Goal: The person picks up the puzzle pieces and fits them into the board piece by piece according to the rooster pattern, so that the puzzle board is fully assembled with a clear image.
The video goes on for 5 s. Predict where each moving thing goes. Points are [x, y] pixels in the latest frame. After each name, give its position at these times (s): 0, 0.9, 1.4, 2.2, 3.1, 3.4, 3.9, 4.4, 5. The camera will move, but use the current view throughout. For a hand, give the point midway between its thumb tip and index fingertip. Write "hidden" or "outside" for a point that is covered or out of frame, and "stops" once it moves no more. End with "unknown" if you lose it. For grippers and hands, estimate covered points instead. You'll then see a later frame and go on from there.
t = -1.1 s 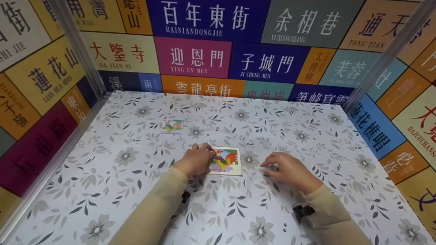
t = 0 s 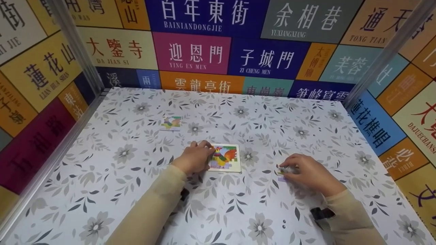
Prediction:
small purple and green jigsaw piece: [281, 174] [282, 177] [282, 176] [269, 170] [253, 169] [251, 167] [245, 166] [239, 166] [233, 164]
right hand: [286, 168] [286, 174] [286, 174] [274, 170] [257, 168] [255, 167] [250, 166] [246, 165] [239, 164]

